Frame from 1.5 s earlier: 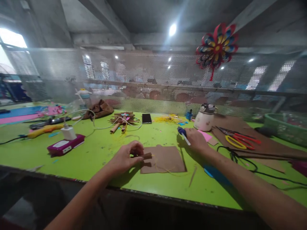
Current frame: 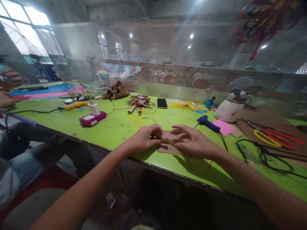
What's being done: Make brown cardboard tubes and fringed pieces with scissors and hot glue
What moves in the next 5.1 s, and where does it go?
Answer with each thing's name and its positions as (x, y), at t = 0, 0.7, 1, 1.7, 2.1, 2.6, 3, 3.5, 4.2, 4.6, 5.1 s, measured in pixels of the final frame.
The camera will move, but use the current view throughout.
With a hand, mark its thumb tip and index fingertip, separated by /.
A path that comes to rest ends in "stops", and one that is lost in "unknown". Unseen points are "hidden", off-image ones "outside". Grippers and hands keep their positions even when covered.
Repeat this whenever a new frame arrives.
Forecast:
yellow string: (175, 146) (183, 142) (185, 142) (185, 142) (184, 145) (184, 141) (187, 149) (187, 147) (186, 140) (185, 137) (186, 142)
right hand: (176, 145)/(171, 130) (200, 148)/(196, 149) (202, 147)/(203, 151) (204, 141)/(205, 142) (199, 143)/(193, 142) (191, 146)/(191, 154) (189, 135)/(185, 151) (192, 133)/(190, 152) (199, 147)/(202, 159) (206, 134)/(205, 146) (201, 129)/(205, 141)

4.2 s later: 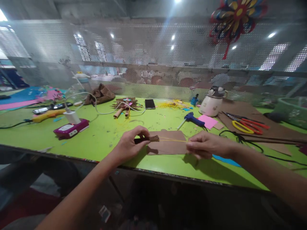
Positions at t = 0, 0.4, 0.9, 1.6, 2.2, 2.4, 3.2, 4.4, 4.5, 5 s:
brown cardboard sheet: (168, 142) (168, 142) (168, 142) (168, 142) (168, 142) (168, 142) (168, 142) (158, 142) stops
brown fringed cardboard roll: (149, 139) (152, 143) (154, 145) (153, 144) (148, 148) stops
yellow string: (174, 140) (173, 137) (174, 142) (173, 141) (170, 140) (171, 140) (165, 146) hidden hidden hidden
left hand: (148, 141)/(149, 137) (149, 144)/(152, 141) (150, 147)/(151, 146) (150, 146)/(150, 145) (148, 148)/(147, 146) (151, 149)/(148, 146) (150, 148)/(150, 144) (149, 149)/(151, 148) (149, 149)/(152, 147) (151, 147)/(151, 147)
right hand: (186, 146)/(190, 156) (191, 132)/(191, 143) (186, 127)/(191, 138) (185, 128)/(189, 136) (190, 130)/(190, 136) (193, 132)/(198, 140) (172, 155)/(173, 158) (163, 146)/(166, 151) stops

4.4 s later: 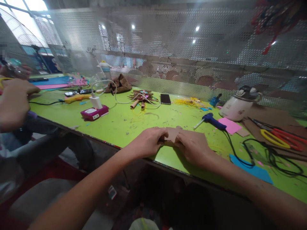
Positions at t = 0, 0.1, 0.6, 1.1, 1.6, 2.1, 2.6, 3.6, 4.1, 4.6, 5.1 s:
brown cardboard sheet: (175, 136) (175, 136) (175, 136) (175, 135) (173, 135) (175, 136) (176, 135) (179, 135) (182, 136) (179, 134) (179, 134)
left hand: (164, 142)/(167, 141) (165, 142)/(167, 141) (167, 141)/(166, 140) (167, 143)/(167, 141) (167, 142)/(162, 144) (169, 141)/(168, 141) (168, 137)/(167, 140) (169, 133)/(166, 137) (170, 138)/(171, 139) (170, 137)/(169, 137) (171, 135)/(169, 135)
right hand: (179, 142)/(180, 147) (178, 141)/(180, 147) (177, 141)/(180, 145) (176, 140)/(179, 145) (176, 138)/(177, 143) (181, 145)/(177, 144) (181, 141)/(177, 142) (190, 137)/(193, 142) (195, 137)/(198, 143) (185, 140)/(187, 142) (188, 141)/(187, 139)

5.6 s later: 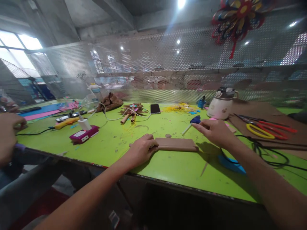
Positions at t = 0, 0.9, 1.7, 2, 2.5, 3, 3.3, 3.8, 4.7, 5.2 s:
brown cardboard sheet: (175, 145) (166, 144) (167, 143) (166, 144) (167, 143) (166, 143) (166, 143) (168, 141) (166, 138) (168, 135)
left hand: (159, 147)/(157, 148) (160, 148)/(156, 151) (156, 144)/(159, 143) (157, 143)/(155, 149) (157, 142)/(157, 146) (158, 143)/(157, 145) (158, 141)/(155, 145) (158, 140)/(156, 143) (158, 141)/(158, 140) (155, 138)/(156, 138)
right hand: (193, 125)/(201, 134) (176, 146)/(174, 150) (175, 145)/(173, 148) (175, 143)/(176, 149) (176, 143)/(176, 148) (176, 143)/(174, 145) (175, 144)/(174, 146) (176, 140)/(175, 141) (176, 140)/(175, 141) (175, 135)/(174, 136)

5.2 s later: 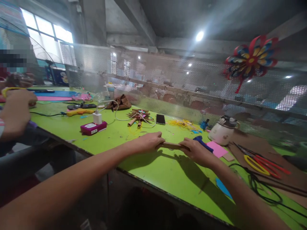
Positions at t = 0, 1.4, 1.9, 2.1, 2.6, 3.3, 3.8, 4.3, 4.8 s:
brown cardboard sheet: (174, 146) (180, 152) (180, 151) (188, 148) (189, 138) (187, 151) (186, 152) (185, 152) (181, 149)
brown fringed cardboard roll: hidden (157, 147) (150, 144) (174, 137) (168, 113) (172, 117) (172, 120) (170, 119) (168, 116)
yellow string: hidden hidden hidden hidden hidden (200, 182) (195, 185) (193, 183) (188, 180)
left hand: (161, 146)/(162, 146) (166, 151)/(170, 153) (166, 148)/(169, 150) (178, 139)/(179, 141) (181, 126)/(182, 127) (179, 130)/(182, 131) (178, 132)/(182, 132) (176, 129)/(182, 131) (173, 127)/(178, 127)
right hand: (181, 148)/(179, 149) (187, 157)/(190, 161) (185, 155)/(185, 160) (187, 151)/(185, 155) (188, 143)/(181, 149) (185, 140)/(177, 148) (181, 144)/(179, 152) (182, 144)/(176, 150) (178, 148)/(174, 153)

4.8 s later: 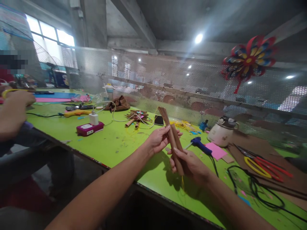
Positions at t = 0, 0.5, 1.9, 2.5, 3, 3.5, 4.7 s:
brown cardboard sheet: (177, 151) (175, 152) (177, 148) (182, 148) (177, 148) (174, 147) (169, 154)
brown fringed cardboard roll: (164, 117) (164, 117) (166, 113) (175, 112) (170, 116) (166, 115) (168, 121)
yellow string: (183, 183) (180, 184) (186, 189) (187, 186) (185, 187) hidden (167, 186)
left hand: (170, 127)/(175, 128) (169, 128)/(174, 130) (171, 128)/(176, 128) (180, 125)/(180, 128) (175, 128)/(178, 130) (172, 127)/(174, 129) (171, 131)/(175, 133)
right hand: (174, 149)/(169, 154) (173, 150)/(166, 155) (177, 143)/(170, 153) (179, 143)/(172, 149) (176, 144)/(170, 152) (172, 146)/(166, 152) (172, 152)/(181, 164)

